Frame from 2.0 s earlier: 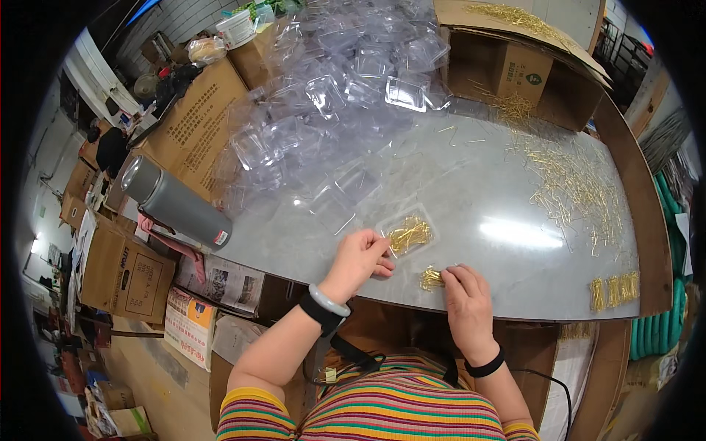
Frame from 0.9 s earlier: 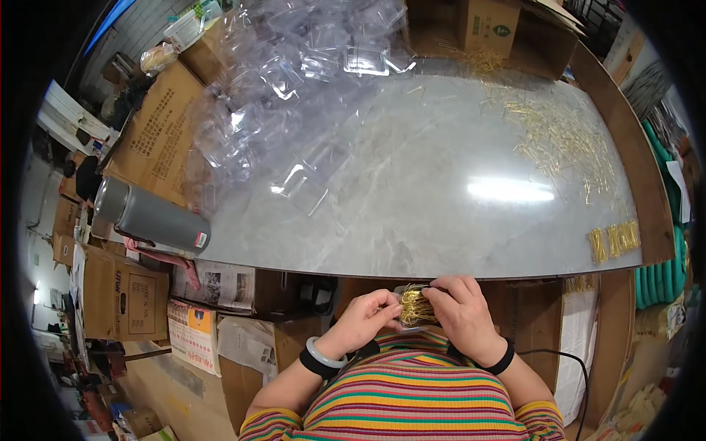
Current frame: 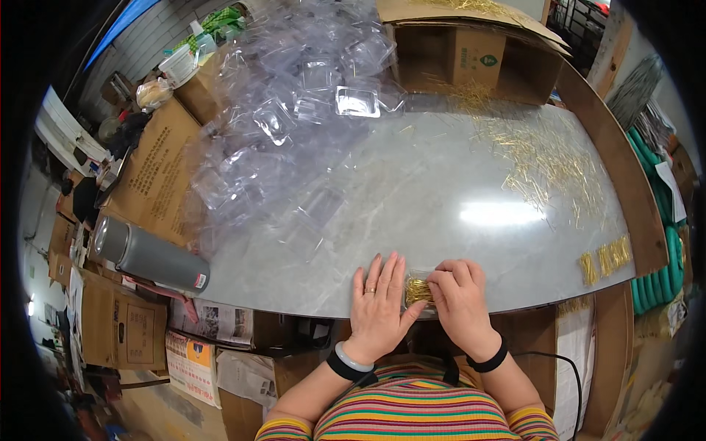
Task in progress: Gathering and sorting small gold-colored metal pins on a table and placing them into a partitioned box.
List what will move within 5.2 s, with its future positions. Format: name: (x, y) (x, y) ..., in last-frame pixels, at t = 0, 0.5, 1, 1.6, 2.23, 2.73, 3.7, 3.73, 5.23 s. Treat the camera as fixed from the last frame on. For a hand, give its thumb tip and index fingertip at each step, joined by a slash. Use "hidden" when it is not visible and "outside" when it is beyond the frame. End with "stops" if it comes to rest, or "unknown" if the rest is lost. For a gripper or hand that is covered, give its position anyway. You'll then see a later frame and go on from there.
clear plastic tray of gold pins: (417, 290) (437, 290) (433, 292) (435, 295) (435, 292) (432, 295) (424, 288) stops
left hand: (422, 302)/(400, 259) (422, 305)/(424, 271) (420, 305)/(420, 272) (419, 310)/(427, 285) (418, 309)/(422, 279) (419, 309)/(423, 277) (428, 324)/(411, 272) (429, 325)/(410, 271) (429, 337)/(414, 276)
right hand: (434, 286)/(431, 277) (438, 303)/(451, 269) (439, 308)/(453, 273) (434, 307)/(448, 275) (430, 304)/(444, 270) (426, 317)/(446, 275) (422, 310)/(430, 273) (421, 311)/(431, 272) (412, 314)/(420, 273)

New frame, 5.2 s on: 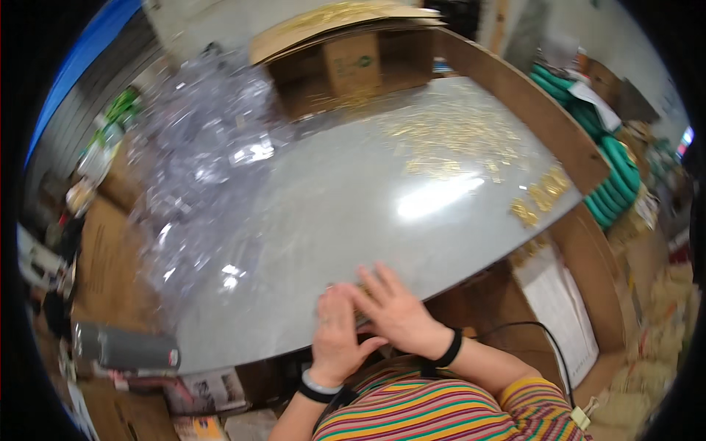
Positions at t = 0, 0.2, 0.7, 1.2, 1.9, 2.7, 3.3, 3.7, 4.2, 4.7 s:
clear plastic tray of gold pins: (360, 300) (353, 306) (404, 264) (507, 228) (505, 230) (524, 246) (515, 303) (506, 301) (511, 296) (511, 296)
clear plastic tray of gold pins: (523, 213) (523, 213) (523, 213) (523, 213) (519, 210) (535, 227) (526, 292) (518, 289) (528, 281) (528, 281)
left hand: (387, 339)/(346, 290) (382, 346)/(330, 287) (378, 327)/(338, 282) (362, 322)/(330, 282) (361, 324)/(334, 282) (343, 313)/(328, 279) (346, 308)/(329, 280) (350, 306)/(335, 279) (353, 306)/(339, 279) (354, 306)/(340, 280)
right hand: (362, 324)/(350, 285) (363, 319)/(353, 289) (404, 283)/(411, 252) (495, 240)/(514, 221) (529, 228)/(522, 235) (542, 248)/(538, 254) (528, 307)/(524, 311) (518, 305)/(515, 313) (558, 219)/(552, 222) (549, 210)/(547, 216)

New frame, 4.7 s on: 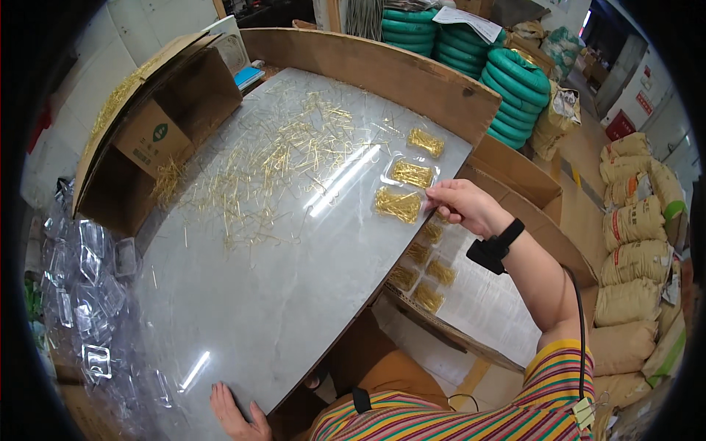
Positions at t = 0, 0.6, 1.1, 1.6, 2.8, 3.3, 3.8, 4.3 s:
clear plastic tray of gold pins: (398, 204) (453, 259) (451, 260) (460, 248) (454, 254) stops
clear plastic tray of gold pins: (411, 174) (464, 236) (463, 240) (471, 228) (457, 226) (459, 232) (461, 237) hidden
right hand: (427, 190)/(427, 200) (478, 254)/(476, 259) (474, 254)/(474, 258) (480, 243)/(479, 248) (455, 224)/(456, 221) (441, 216)/(440, 206) (449, 213)/(447, 207) (449, 212)/(450, 205)

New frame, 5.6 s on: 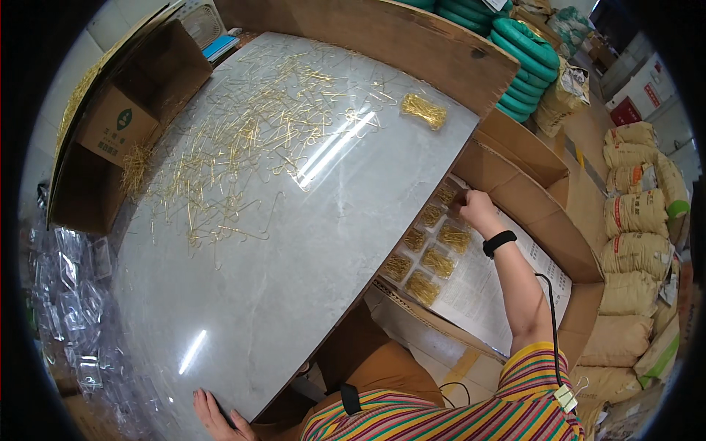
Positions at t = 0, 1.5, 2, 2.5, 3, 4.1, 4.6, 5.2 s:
right hand: (456, 206)/(457, 202) (442, 209)/(448, 207) (440, 209)/(449, 207) (450, 206)/(450, 202) (445, 214)/(449, 209) (454, 204)/(453, 201) (470, 201)/(472, 203) (268, 279)/(255, 267)

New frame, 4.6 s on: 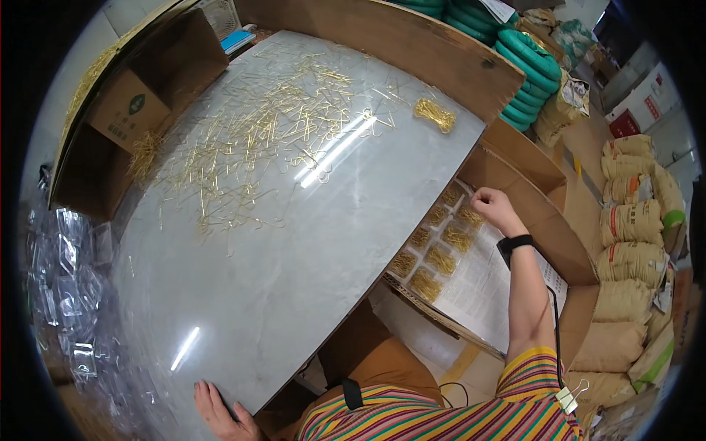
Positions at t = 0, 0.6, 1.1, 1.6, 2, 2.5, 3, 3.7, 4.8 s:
left hand: (232, 404)/(207, 384) (235, 396)/(210, 378) (252, 386)/(220, 371) (256, 387)/(216, 370) (252, 387)/(212, 369) (248, 388)/(212, 370) (241, 391)/(208, 371) stops
right hand: (473, 203)/(475, 205) (281, 267)/(268, 255) (263, 197)/(264, 163) (249, 256)/(236, 218) (260, 239)/(261, 195) (456, 141)/(450, 125) (500, 234)/(496, 228) (509, 232)/(512, 211) (506, 230)/(507, 208)

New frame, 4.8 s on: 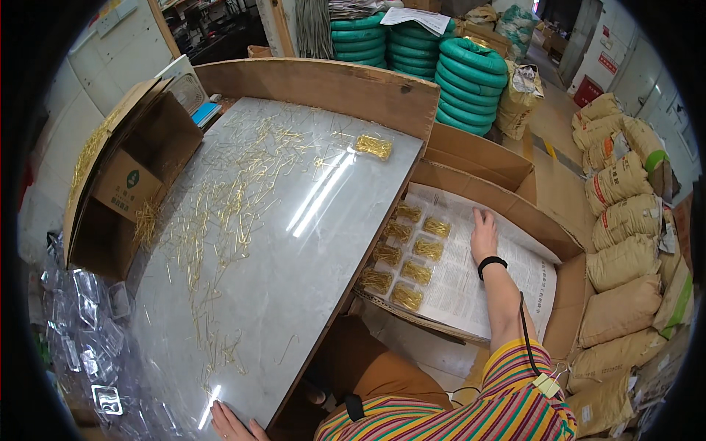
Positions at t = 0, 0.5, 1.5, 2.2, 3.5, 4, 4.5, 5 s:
right hand: (480, 230)/(475, 210) (479, 226)/(476, 204) (459, 221)/(459, 210) (429, 201)/(429, 202) (481, 228)/(480, 230) (505, 242)/(506, 244) (480, 226)/(479, 222) (440, 207)/(440, 209)

